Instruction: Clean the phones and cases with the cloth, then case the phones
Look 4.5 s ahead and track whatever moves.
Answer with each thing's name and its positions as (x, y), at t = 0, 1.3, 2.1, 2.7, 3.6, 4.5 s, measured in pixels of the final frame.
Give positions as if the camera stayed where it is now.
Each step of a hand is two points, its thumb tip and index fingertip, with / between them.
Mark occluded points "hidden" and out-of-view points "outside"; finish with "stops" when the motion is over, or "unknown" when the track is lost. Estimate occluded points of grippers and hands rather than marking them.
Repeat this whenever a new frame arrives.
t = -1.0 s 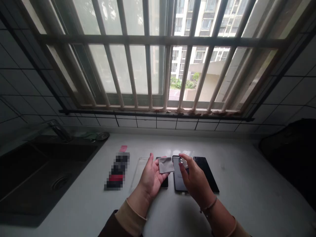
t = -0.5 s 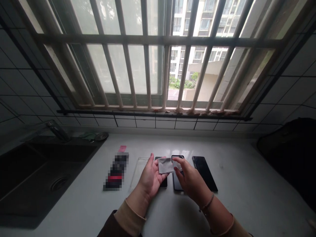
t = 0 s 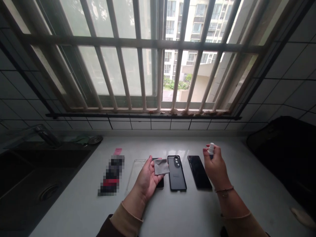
grey cleaning cloth: (161, 167) (161, 168) (163, 167) (169, 166) (171, 166) (173, 171)
small spray bottle: (211, 151) (230, 159) stops
clear phone case: (135, 174) (135, 174) (135, 174) (135, 174) (141, 163) (165, 169)
left hand: (153, 156)/(161, 158) (155, 156)/(163, 158) (158, 160)/(164, 159) (157, 159)/(163, 159) (137, 158)/(137, 159) (160, 160)/(167, 160)
right hand: (205, 150)/(207, 146) (223, 162)/(230, 159) (178, 165)/(176, 163) (174, 162)/(170, 166) (175, 162)/(172, 166) (178, 164)/(171, 167)

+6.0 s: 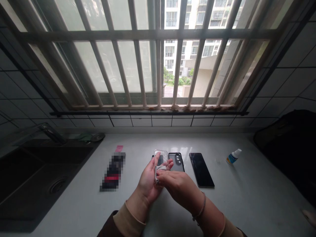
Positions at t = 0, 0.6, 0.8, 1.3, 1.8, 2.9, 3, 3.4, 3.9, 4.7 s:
grey cleaning cloth: (161, 172) (169, 165) (181, 154) (165, 162) (159, 176) (178, 158) (178, 159) (176, 160) (167, 170) (173, 166)
clear phone case: (161, 167) (160, 166) (165, 170) (168, 172) (156, 164) (171, 163) (171, 163) (167, 159) (162, 165) (159, 167)
left hand: (155, 157)/(160, 154) (154, 155)/(159, 150) (160, 158)/(166, 155) (162, 159)/(167, 155) (150, 154)/(156, 150) (174, 176)/(177, 161) (174, 176)/(176, 160) (169, 167)/(168, 154) (161, 158)/(161, 151) (156, 155)/(156, 155)
right hand: (162, 180)/(156, 183) (177, 161)/(172, 163) (185, 156)/(181, 154) (169, 169)/(163, 167) (164, 180)/(158, 183) (183, 155)/(181, 153) (183, 154)/(181, 153) (183, 154)/(178, 154) (172, 166)/(169, 170) (178, 159)/(172, 159)

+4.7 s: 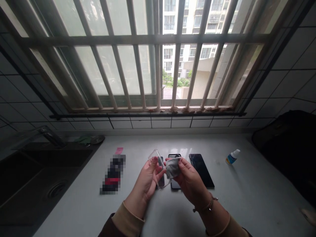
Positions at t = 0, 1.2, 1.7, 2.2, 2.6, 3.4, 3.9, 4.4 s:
grey cleaning cloth: (173, 168) (170, 169) (174, 156) (162, 168) (158, 179) (169, 159) (161, 177) (187, 155)
clear phone case: (159, 169) (158, 166) (171, 178) (162, 165) (159, 164) (169, 168) (156, 162) (171, 178)
left hand: (156, 157)/(156, 157) (158, 159)/(166, 158) (171, 172)/(178, 164) (158, 159)/(164, 154) (154, 157)/(159, 154) (163, 161)/(171, 160) (151, 156)/(157, 154) (172, 172)/(171, 162)
right hand: (178, 160)/(172, 160) (175, 163)/(171, 165) (177, 165)/(173, 159) (168, 175)/(162, 173) (165, 185)/(158, 183) (175, 167)/(168, 160) (169, 182)/(161, 179) (191, 155)/(187, 152)

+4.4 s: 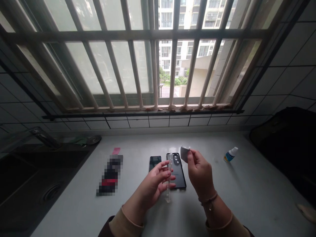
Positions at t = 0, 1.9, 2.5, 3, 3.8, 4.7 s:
grey cleaning cloth: (185, 154) hidden (168, 168) (164, 184) (175, 161) (179, 162)
clear phone case: (169, 178) (161, 175) (155, 170) (151, 170) (163, 188) (143, 171)
left hand: (170, 172)/(169, 162) (157, 158)/(168, 161) (150, 157)/(157, 156) (147, 155)/(155, 155) (172, 174)/(172, 164) (150, 158)/(139, 155)

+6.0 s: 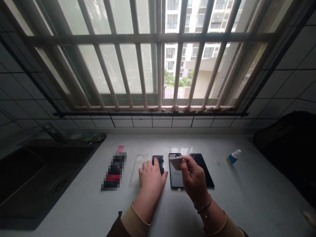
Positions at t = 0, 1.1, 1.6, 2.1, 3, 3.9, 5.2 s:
grey cleaning cloth: (176, 163) (180, 162) (185, 158) (173, 155) (180, 162) (159, 176) (164, 166)
pink-backed smartphone: (158, 167) (170, 170) (177, 174) (177, 174) (163, 164) (158, 162) (155, 161)
left hand: (165, 171)/(155, 160) (168, 163)/(174, 166) (173, 168)/(179, 169) (174, 168)/(180, 167) (160, 158)/(169, 157) (157, 158)/(167, 157) (151, 155)/(161, 152)
right hand: (182, 163)/(178, 162) (187, 157)/(182, 158) (190, 155)/(187, 155) (177, 164)/(170, 156) (187, 159)/(181, 154) (165, 182)/(156, 180) (171, 173)/(163, 168)

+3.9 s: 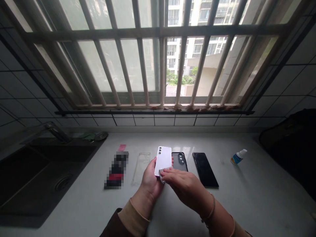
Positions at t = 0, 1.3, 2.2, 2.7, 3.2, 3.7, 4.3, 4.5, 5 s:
grey cleaning cloth: (162, 176) (167, 165) (179, 165) (174, 171) (174, 170) (176, 169) (180, 161) (180, 159) (172, 171)
pink-backed smartphone: (163, 163) (162, 161) (150, 155) (153, 156) (155, 158) (159, 164) (177, 180) (173, 175) (159, 164)
left hand: (160, 157)/(170, 156) (154, 154)/(163, 151) (141, 152)/(152, 147) (150, 153)/(153, 150) (155, 154)/(152, 151) (162, 157)/(159, 157) (164, 157)/(179, 157) (162, 156)/(175, 155) (147, 152)/(160, 150)
right hand: (169, 182)/(160, 180) (175, 173)/(167, 167) (183, 159)/(179, 160) (176, 162)/(174, 165) (177, 162)/(175, 164) (180, 160)/(178, 160) unknown

